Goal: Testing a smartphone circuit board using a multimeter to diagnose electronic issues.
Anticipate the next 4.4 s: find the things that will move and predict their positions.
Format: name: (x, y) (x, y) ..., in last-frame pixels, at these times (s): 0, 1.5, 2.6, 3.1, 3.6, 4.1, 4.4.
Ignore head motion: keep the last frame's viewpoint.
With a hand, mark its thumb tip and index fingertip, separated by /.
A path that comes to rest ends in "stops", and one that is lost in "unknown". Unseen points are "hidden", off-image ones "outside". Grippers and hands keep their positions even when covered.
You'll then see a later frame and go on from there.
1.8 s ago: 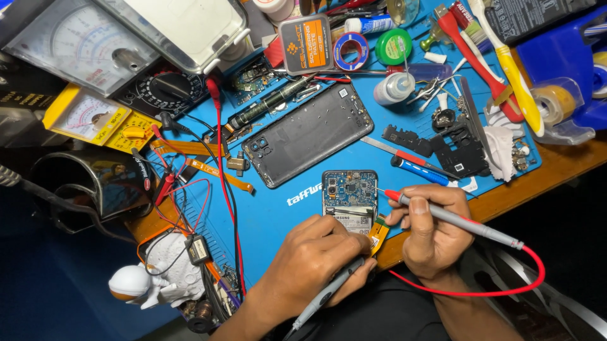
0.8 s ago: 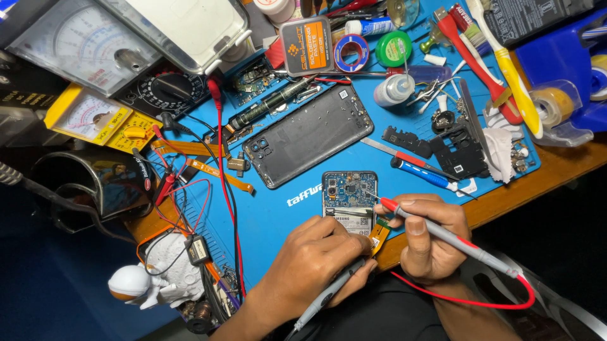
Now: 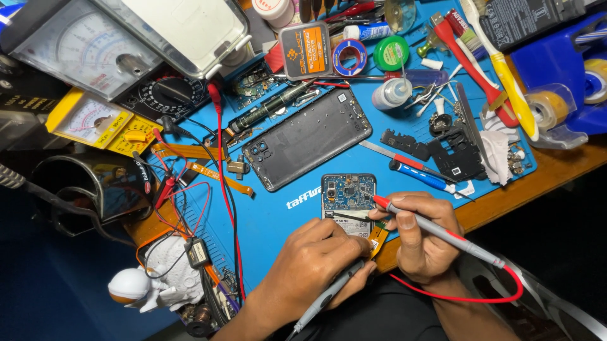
red-tipped multimeter probe: (438, 231) (435, 228) (464, 245) (456, 241) (464, 271) (449, 279) (448, 305)
gray multimeter probe with black lead: (325, 296) (325, 296) hidden hidden hidden (319, 325) (300, 288)
right hand: (405, 211)/(399, 203) (404, 211)/(399, 205) (397, 202)/(382, 201) (392, 197)/(377, 193) (397, 220)/(383, 213) (401, 226)/(395, 210) (388, 215)/(390, 203)

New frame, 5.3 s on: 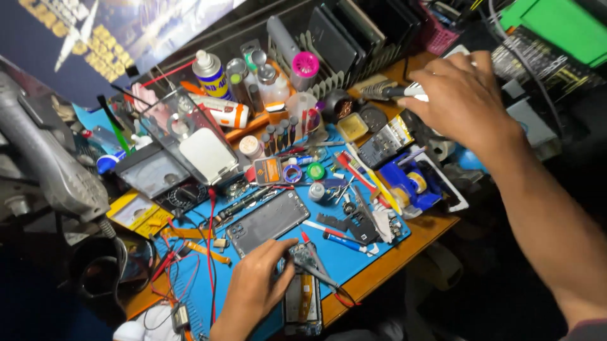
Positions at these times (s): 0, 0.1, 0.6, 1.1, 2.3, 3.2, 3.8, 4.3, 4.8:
gray multimeter probe with black lead: (315, 272) hidden hidden hidden (289, 268) stops
soldering iron: (410, 92) (404, 94) (460, 87) (359, 145) (385, 161) (361, 182) stops
metal soldering iron sleeve: hidden hidden (401, 52) (345, 107) (402, 130) (355, 150) (367, 148) stops
small metal retaining nut: hidden hidden hidden (352, 128) (392, 147) (376, 159) (367, 166) stops
pointed soldering tip: hidden hidden (383, 42) (341, 90) (409, 113) hidden hidden (365, 131) (366, 133)
left hand: (291, 262)/(300, 242) (303, 247)/(309, 230) (389, 170)/(387, 155) (372, 152)/(385, 159) (393, 172)/(388, 184) (374, 183)/(376, 194) (378, 189)/(380, 198) (377, 183)/(380, 189) (377, 184)/(385, 189)
right hand: (402, 102)/(414, 82) (396, 106)/(419, 98) (459, 107)/(480, 103) (398, 154)/(408, 138) (403, 144)/(402, 115) (356, 165)/(361, 143) (363, 151)/(364, 137) (373, 162)/(362, 134) (370, 164)/(367, 132)

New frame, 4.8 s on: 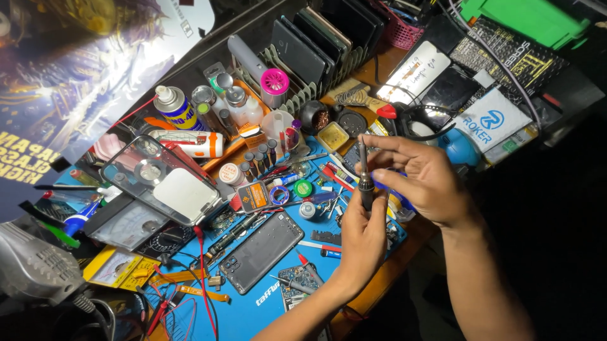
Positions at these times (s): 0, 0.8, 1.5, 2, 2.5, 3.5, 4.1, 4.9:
soldering iron: (366, 191) (373, 197) (378, 195) (377, 192) (378, 195) (383, 202) (382, 198) (379, 196)
metal soldering iron sleeve: (363, 157) (380, 164) (390, 159) (386, 159) (388, 162) (396, 166) (397, 162) (412, 130)
small metal retaining nut: (365, 176) (376, 180) (383, 178) (381, 177) (382, 179) hidden (424, 124) hidden
pointed soldering tip: (361, 141) hidden hidden (392, 142) (393, 145) (403, 149) (404, 146) (398, 153)
left hand: (379, 194)/(389, 199) (382, 203)/(376, 216) (391, 199)/(381, 218) (387, 197)/(381, 215) (393, 201)/(385, 215) (404, 207)/(389, 219) (405, 209)/(388, 217) (401, 206)/(385, 216)
right hand: (370, 175)/(362, 140) (374, 183)/(371, 158) (390, 162)/(385, 141) (392, 178)/(376, 143) (391, 179)/(377, 141) (393, 188)/(387, 136) (428, 136)/(418, 108) (406, 138)/(405, 129)

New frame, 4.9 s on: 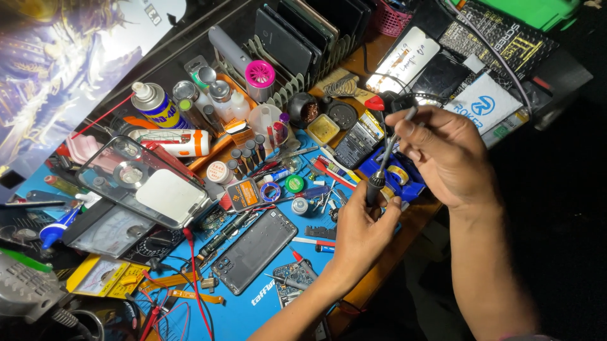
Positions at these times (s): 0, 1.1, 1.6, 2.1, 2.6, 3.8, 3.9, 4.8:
soldering iron: (374, 189) (374, 190) (379, 193) (385, 199) (385, 209) (378, 215) (378, 214) (382, 213)
metal soldering iron sleeve: (406, 121) (431, 138) hidden hidden hidden (464, 183) (464, 183) (469, 196)
pointed soldering tip: (392, 145) (391, 150) (419, 126) (415, 140) (427, 155) (421, 177) (420, 177) (416, 187)
left hand: (396, 199)/(380, 209) (396, 199)/(379, 209) (399, 201)/(381, 213) (399, 204)/(392, 214) (401, 207)/(391, 227) (399, 205)/(376, 235) stops
right hand: (400, 130)/(398, 120) (393, 141)/(393, 138) (427, 120)/(409, 119) (422, 132)/(399, 134) (436, 145)/(412, 147) (426, 178)/(408, 172) (426, 179)/(409, 172) (415, 184)/(411, 175)

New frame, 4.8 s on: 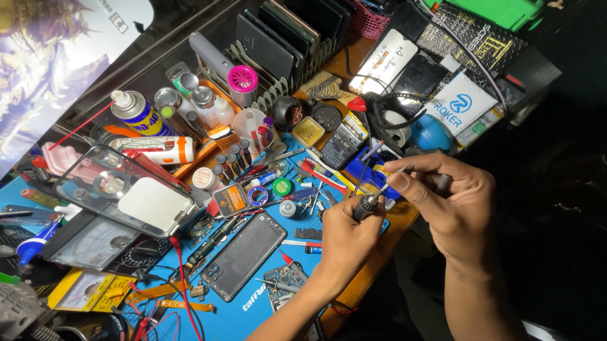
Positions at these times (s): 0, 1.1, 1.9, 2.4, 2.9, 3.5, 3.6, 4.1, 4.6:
metal soldering iron sleeve: (443, 184) (415, 147) (409, 140) (387, 159) (374, 174) stops
pointed soldering tip: (394, 178) (377, 165) (387, 169) (387, 165) (387, 160) stops
right hand: (392, 175)/(389, 167) (417, 146)/(399, 128) (396, 155)/(394, 114) (372, 171)/(373, 135) (376, 180)/(374, 143) (375, 188)/(371, 153) (373, 192)/(369, 154) (374, 189)/(369, 154) (374, 188)/(375, 149)

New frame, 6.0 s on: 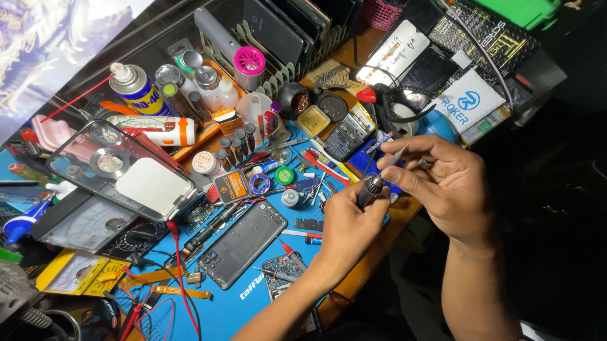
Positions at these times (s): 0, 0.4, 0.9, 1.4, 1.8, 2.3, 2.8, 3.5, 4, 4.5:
metal soldering iron sleeve: (394, 160) (407, 149) (436, 128) (425, 164) (404, 157) (398, 162) (398, 162) (454, 123) (434, 132) (395, 162)
small metal retaining nut: (423, 164) (437, 155) hidden hidden hidden hidden hidden hidden (472, 147) (433, 167)
right hand: (386, 171)/(387, 146) (398, 155)/(401, 135) (427, 136)/(430, 116) (422, 148)/(410, 138) (401, 161)/(402, 153) (396, 166)/(395, 160) (395, 170)/(390, 164) (449, 128)/(470, 82) (422, 137)/(435, 109) (388, 173)/(396, 154)

